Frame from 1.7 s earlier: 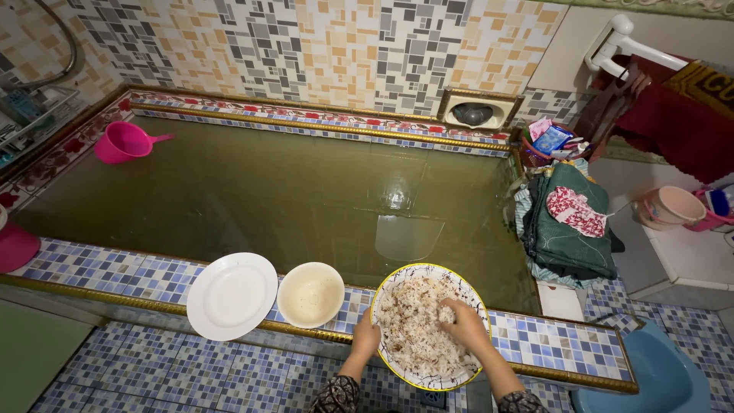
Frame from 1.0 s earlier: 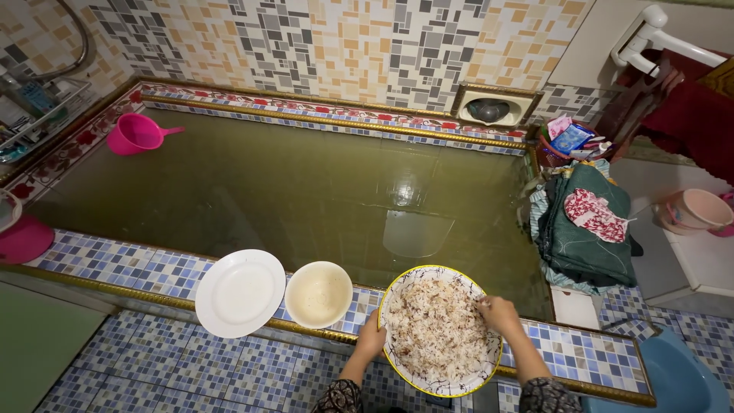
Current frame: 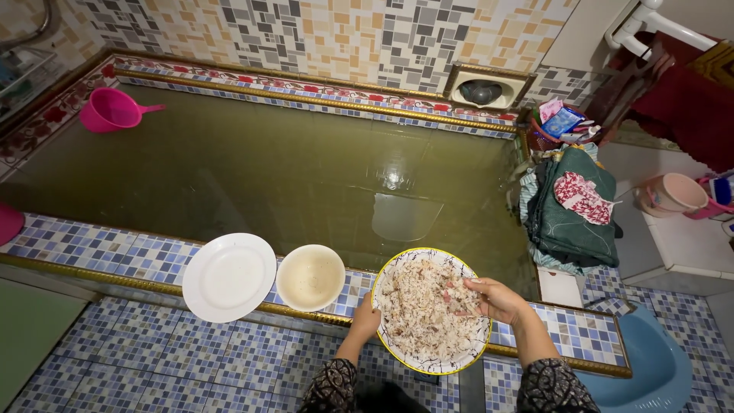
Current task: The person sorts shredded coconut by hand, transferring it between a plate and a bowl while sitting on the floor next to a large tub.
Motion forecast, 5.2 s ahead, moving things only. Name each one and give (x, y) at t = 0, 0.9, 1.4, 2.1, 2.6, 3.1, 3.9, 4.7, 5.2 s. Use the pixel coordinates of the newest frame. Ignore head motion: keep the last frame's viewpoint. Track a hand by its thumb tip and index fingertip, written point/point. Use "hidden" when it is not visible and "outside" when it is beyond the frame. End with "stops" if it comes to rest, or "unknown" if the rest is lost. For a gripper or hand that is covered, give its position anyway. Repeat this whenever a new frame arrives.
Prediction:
yellow-rimmed patterned bowl: (431, 311) (453, 303) (453, 303) (453, 303) (453, 303) (526, 288) (446, 307) (421, 308) (422, 308)
shredded coconut: (429, 311) (434, 321) (431, 318) (370, 312) (417, 311) (462, 309) (440, 309) (425, 309) (430, 307)
left hand: (376, 310)/(375, 294) (453, 278)/(451, 279) (460, 259)/(459, 257) (487, 288)/(495, 268) (489, 258)/(500, 253) (432, 266)/(431, 260) (390, 320)/(388, 313) (373, 317)/(375, 315) (375, 318)/(374, 317)
right hand: (466, 279)/(453, 283) (448, 296)/(440, 298) (452, 309)/(446, 299) (449, 309)/(448, 305) (461, 301)/(459, 301) (493, 288)/(497, 279) (451, 290)/(449, 272) (451, 277)/(447, 275) (390, 320)/(384, 292)

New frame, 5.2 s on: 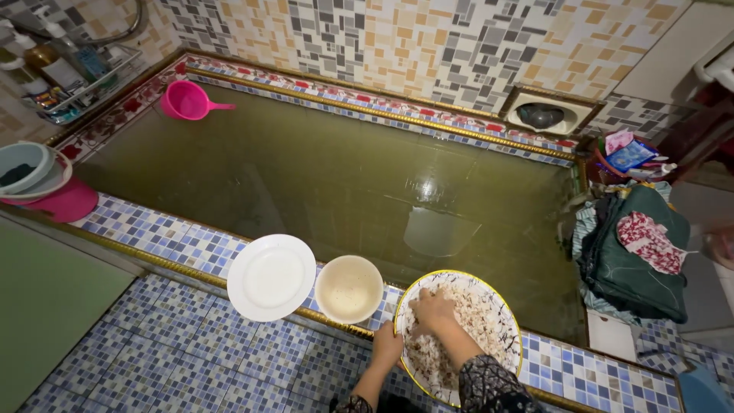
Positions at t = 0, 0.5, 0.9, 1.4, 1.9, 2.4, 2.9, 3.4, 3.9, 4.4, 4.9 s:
right hand: (415, 338)/(413, 308) (452, 331)/(442, 316) (419, 351)/(413, 317) (440, 322)/(438, 313) (430, 362)/(418, 338) (427, 342)/(422, 332) (461, 330)/(460, 321) (445, 378)/(439, 345) (447, 367)/(444, 352) (471, 329)/(471, 305) (448, 364)/(431, 334)

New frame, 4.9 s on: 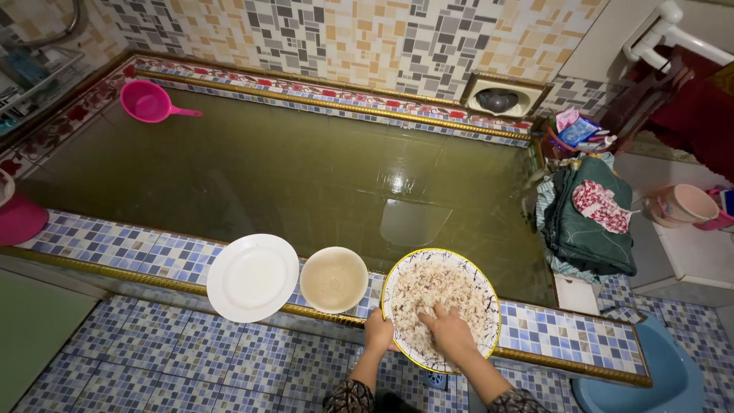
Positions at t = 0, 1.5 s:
right hand: (437, 341)/(419, 315) (453, 313)/(438, 298)

